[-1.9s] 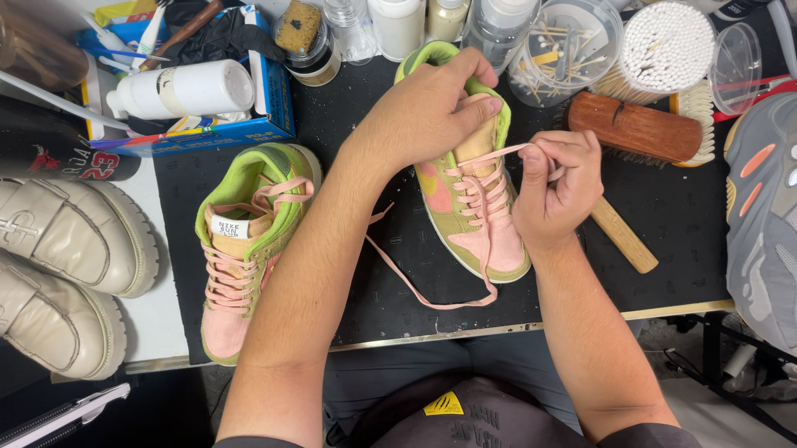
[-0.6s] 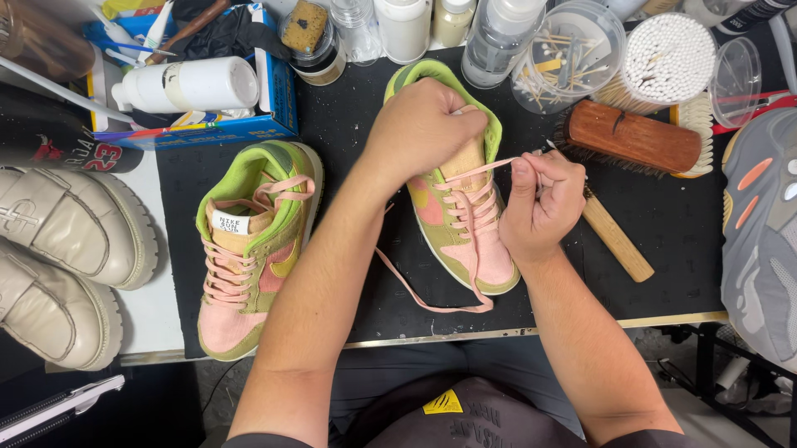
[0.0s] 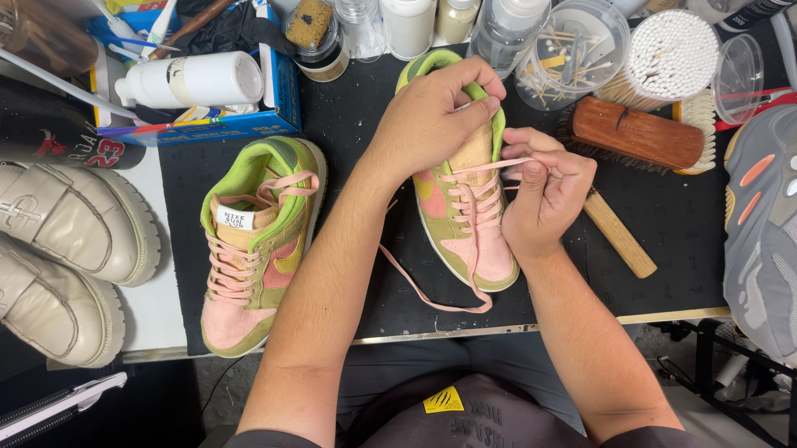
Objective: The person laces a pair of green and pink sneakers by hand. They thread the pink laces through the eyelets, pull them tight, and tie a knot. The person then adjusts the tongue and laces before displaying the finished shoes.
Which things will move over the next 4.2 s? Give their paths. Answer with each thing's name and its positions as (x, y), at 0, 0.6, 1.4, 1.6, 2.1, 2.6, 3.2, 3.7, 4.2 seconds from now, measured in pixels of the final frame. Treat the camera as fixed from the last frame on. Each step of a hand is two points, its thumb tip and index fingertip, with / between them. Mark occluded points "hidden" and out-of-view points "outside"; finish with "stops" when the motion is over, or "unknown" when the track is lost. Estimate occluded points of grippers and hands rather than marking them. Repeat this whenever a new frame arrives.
pink shoelace: (476, 198) (471, 200) (470, 198) (468, 196) (463, 205) (432, 238) (444, 222) (456, 214) (460, 211)
left hand: (492, 106)/(494, 93) (454, 148)/(466, 121) (448, 124)/(452, 112) (389, 200)/(384, 185) (306, 263)/(307, 258) outside (405, 249)/(402, 231) (434, 184)/(434, 159) (437, 198)/(456, 185)
right hand: (529, 162)/(543, 158) (524, 162)/(538, 155) (524, 161)/(537, 154) (526, 154)/(545, 147) (551, 140)/(566, 140) (592, 135)/(604, 120) (433, 227)/(453, 211) (469, 206)/(472, 197) (488, 197)/(483, 187)

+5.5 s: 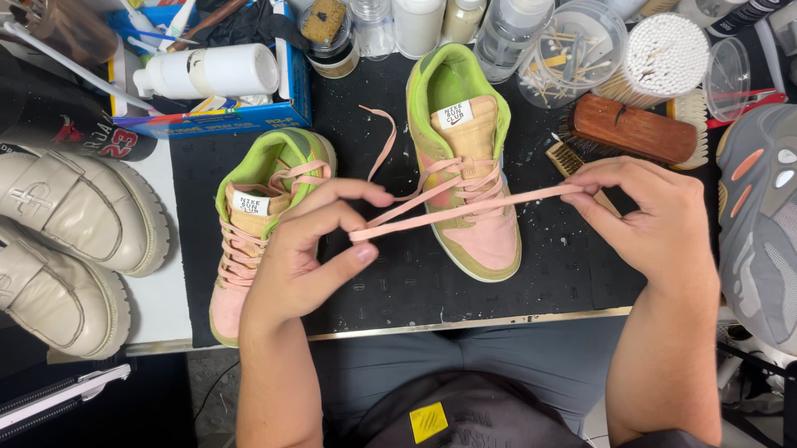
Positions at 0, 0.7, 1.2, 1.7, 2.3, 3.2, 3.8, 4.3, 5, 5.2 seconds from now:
left hand: (372, 254)/(361, 250) (448, 231)/(463, 230) (455, 195)/(463, 180) (458, 173)/(453, 173) (462, 171)/(456, 165) (459, 176)/(453, 175) (451, 183)/(471, 54) (456, 186)/(485, 61) (464, 185)/(482, 65) (447, 185)/(487, 70)
right hand: (574, 189)/(583, 177) (441, 296)/(435, 287) (489, 147)/(478, 93) (474, 122)/(476, 110) (482, 117)/(481, 108) (469, 135)/(471, 111) (479, 168)/(467, 108) (483, 165)/(477, 96) (485, 179)/(479, 156) (483, 180)/(481, 159)

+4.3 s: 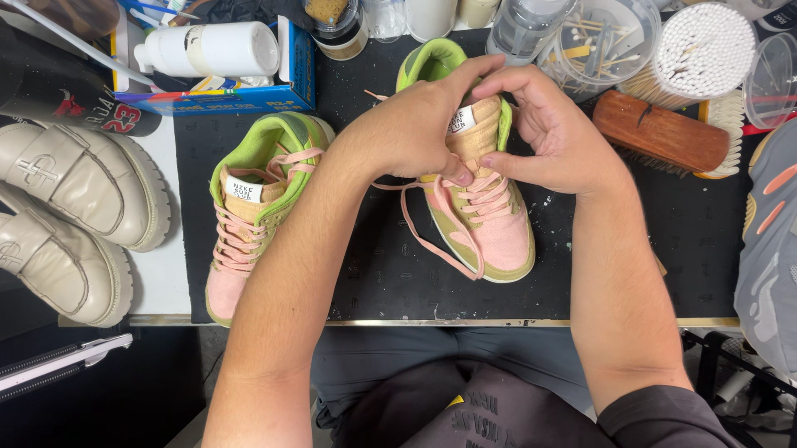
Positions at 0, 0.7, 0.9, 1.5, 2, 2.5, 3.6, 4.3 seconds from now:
green and pink sneaker: (473, 165) (464, 169) (464, 167) (466, 165) (463, 166) stops
left hand: (459, 188)/(499, 56) (466, 187)/(494, 61) (449, 186)/(500, 66) (483, 144)/(503, 77) (479, 145)/(501, 80) (470, 151)/(498, 92) (454, 170)/(507, 94) (474, 116)/(476, 70)
right hand: (487, 168)/(486, 95) (488, 183)/(483, 159) (486, 184)/(484, 163) (625, 107)/(637, 98) (722, 142)/(749, 126) (677, 154)/(712, 129) (499, 178)/(505, 161) (502, 152)/(514, 148)

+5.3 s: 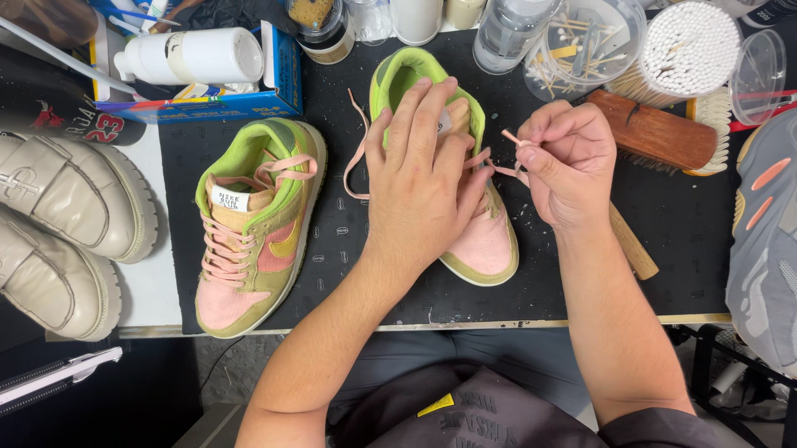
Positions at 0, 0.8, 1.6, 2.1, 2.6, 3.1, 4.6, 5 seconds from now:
pink shoelace: (486, 180) (476, 192) (470, 193) (458, 189) (461, 194) (464, 198) (453, 195) (450, 194)
left hand: (485, 169)/(461, 149) (466, 159)/(462, 147) (459, 148)/(460, 115) (166, 85)/(169, 55) unknown
right hand: (522, 151)/(550, 141) (502, 150)/(519, 143) (494, 159)/(470, 128) (503, 156)/(478, 131) (493, 152)/(477, 128) (483, 158)/(489, 155) (451, 209)/(483, 126) (443, 213)/(482, 124)

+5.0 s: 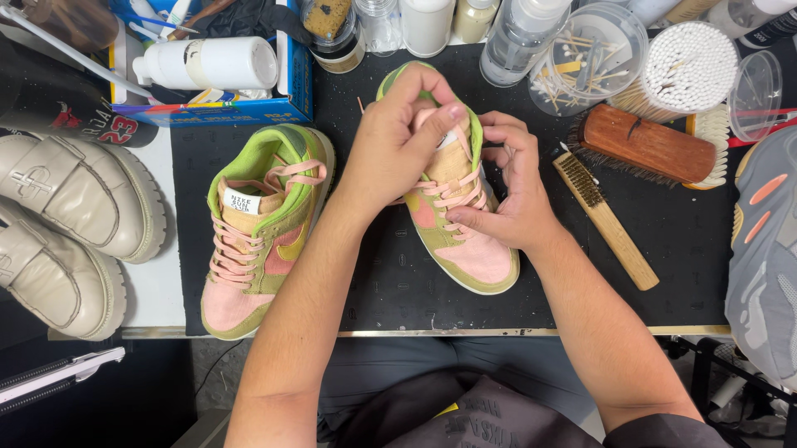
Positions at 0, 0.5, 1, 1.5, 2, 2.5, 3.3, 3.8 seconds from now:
green and pink sneaker: (452, 180) (441, 182) (425, 186) (430, 198) (434, 199) (428, 195) (424, 195) (422, 193)
pink shoelace: (457, 197) (446, 196) (427, 207) (446, 212) (452, 215) (452, 211) (451, 215) (443, 208)
left hand: (458, 112)/(445, 102) (386, 124)/(381, 120) (382, 134)/(384, 129) (374, 136)/(373, 126) (442, 208)/(431, 189) (447, 196)/(443, 187) (455, 198)/(450, 185) (403, 158)/(408, 137)
right hand: (448, 217)/(488, 130) (446, 201)/(466, 176) (434, 197)/(442, 194) (728, 161)/(714, 155) (493, 209)/(500, 177) (484, 201)/(485, 164) (473, 196)/(483, 187) (485, 190)/(482, 177)

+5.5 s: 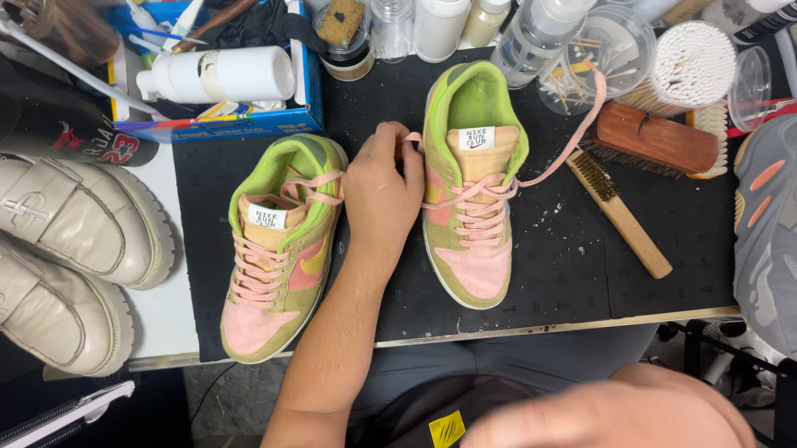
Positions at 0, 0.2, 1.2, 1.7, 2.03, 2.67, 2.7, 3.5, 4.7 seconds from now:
pink shoelace: (479, 207) (461, 193) (460, 211) (462, 211) (460, 210) (469, 208) (470, 208) (483, 204) (482, 204)
left hand: (407, 142)/(405, 135) (398, 128)/(392, 122) (431, 196)/(422, 187) (435, 197)/(435, 181) (436, 182)/(437, 151) (439, 180)/(457, 150) (438, 181)/(456, 151) (437, 191)/(456, 150) (453, 188)/(450, 183)

